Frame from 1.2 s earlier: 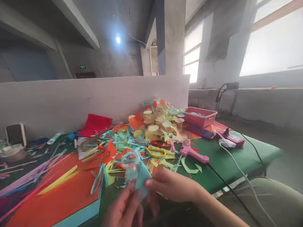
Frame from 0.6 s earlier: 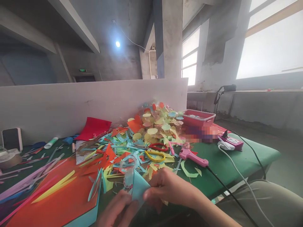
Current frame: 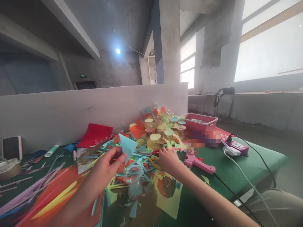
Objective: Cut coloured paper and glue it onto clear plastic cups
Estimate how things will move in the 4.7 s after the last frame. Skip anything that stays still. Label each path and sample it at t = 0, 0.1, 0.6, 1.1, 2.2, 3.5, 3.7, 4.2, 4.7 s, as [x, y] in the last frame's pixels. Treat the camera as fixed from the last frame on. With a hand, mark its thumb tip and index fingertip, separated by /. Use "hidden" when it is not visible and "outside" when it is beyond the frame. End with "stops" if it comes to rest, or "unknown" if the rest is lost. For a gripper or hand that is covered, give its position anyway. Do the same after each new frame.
light blue folded paper: [127, 146] [133, 139] [134, 133] [122, 113] [134, 125] [139, 131] [141, 132] [141, 135] [141, 136]
yellow-handled scissors: [154, 160] [154, 160] [154, 160] [158, 144] [152, 151] [154, 151] [153, 151] [153, 154] [154, 154]
left hand: [128, 153]/[125, 155] [133, 147]/[130, 149] [136, 141]/[133, 142] [127, 122]/[124, 123] [139, 133]/[136, 135] [142, 133]/[139, 138] [145, 136]/[141, 138] [144, 138]/[143, 140] [140, 133]/[136, 139]

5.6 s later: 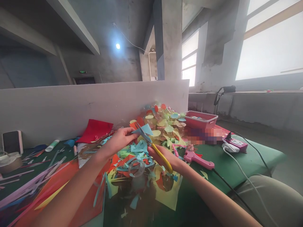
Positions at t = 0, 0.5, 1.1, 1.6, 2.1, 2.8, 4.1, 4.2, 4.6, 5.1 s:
light blue folded paper: [143, 131] [141, 137] [137, 137] [120, 141] [139, 152] [145, 151] [150, 146] [151, 145] [150, 144] [152, 140]
yellow-handled scissors: [155, 148] [155, 152] [154, 151] [161, 144] [158, 158] [159, 159] [161, 164] stops
left hand: [143, 134]/[138, 140] [140, 138]/[133, 143] [139, 139]/[131, 143] [123, 144]/[119, 143] [143, 156]/[143, 153] [142, 154]/[143, 152] [152, 147]/[152, 140] [153, 147]/[152, 139] [147, 145]/[148, 134] [147, 143]/[149, 136]
right hand: [145, 151]/[155, 156] [144, 155]/[156, 159] [144, 154]/[157, 158] [156, 145]/[163, 150] [161, 156]/[162, 156] [160, 158]/[164, 155] [151, 149]/[149, 145] [152, 148]/[150, 144] [153, 146]/[152, 139] [152, 144]/[156, 153]

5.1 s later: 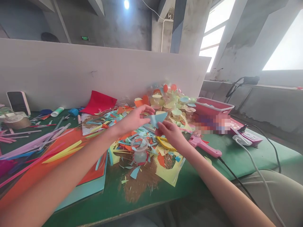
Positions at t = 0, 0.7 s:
left hand: [151, 120]/[154, 113] [158, 125]/[156, 120]

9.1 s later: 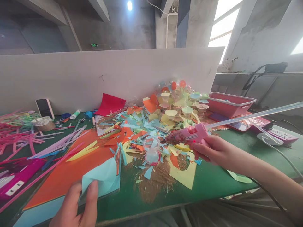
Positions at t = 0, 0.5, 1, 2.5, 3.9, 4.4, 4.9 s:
light blue folded paper: hidden hidden hidden [100, 179] hidden hidden [143, 131]
pink hot glue gun: [192, 134] [192, 133] [180, 140] [178, 133] [177, 129] [199, 128] [210, 139]
right hand: [189, 145]/[200, 160] [189, 141]/[198, 156] [177, 150]/[185, 165] [175, 142]/[183, 156] [173, 138]/[183, 149] [204, 132]/[206, 131] [223, 139]/[217, 139]

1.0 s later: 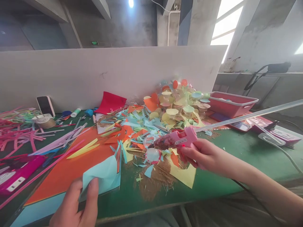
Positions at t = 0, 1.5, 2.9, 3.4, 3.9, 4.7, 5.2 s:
light blue folded paper: hidden [100, 176] hidden hidden [144, 129] [153, 130] [152, 140]
pink hot glue gun: [181, 139] [179, 132] [179, 128] [201, 127] [212, 138] [218, 141] [222, 143]
right hand: [178, 148]/[186, 164] [177, 140]/[184, 155] [175, 136]/[184, 148] [205, 131]/[207, 130] [224, 139]/[218, 138] [162, 126]/[178, 137] [160, 135]/[175, 146]

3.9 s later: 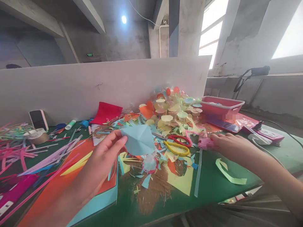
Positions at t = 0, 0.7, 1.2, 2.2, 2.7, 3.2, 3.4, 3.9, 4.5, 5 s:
light blue folded paper: [139, 139] [148, 139] [148, 149] [141, 155] [142, 155] [148, 151] [149, 151] [152, 152] [149, 141] [147, 147]
pink hot glue gun: [206, 143] [211, 145] [215, 147] stops
clear plastic cup: [150, 161] [150, 161] [150, 161] hidden hidden [146, 168] [146, 168] [140, 153] [137, 145] [138, 146]
left hand: [129, 135]/[132, 134] [135, 133]/[131, 145] [137, 145]/[133, 155] [126, 142]/[130, 154] [120, 147]/[128, 153] [150, 168]/[146, 164] [150, 165]/[146, 161] [142, 155]/[139, 149] [136, 152]/[131, 141] [136, 148]/[133, 131]
right hand: [217, 142]/[212, 142] [156, 135]/[171, 145] [155, 144]/[170, 153] [133, 181]/[132, 142] [134, 175]/[135, 140] [173, 129]/[166, 123] [180, 122]/[170, 121] [179, 128]/[170, 129] [174, 137]/[169, 137] [174, 141]/[173, 142]

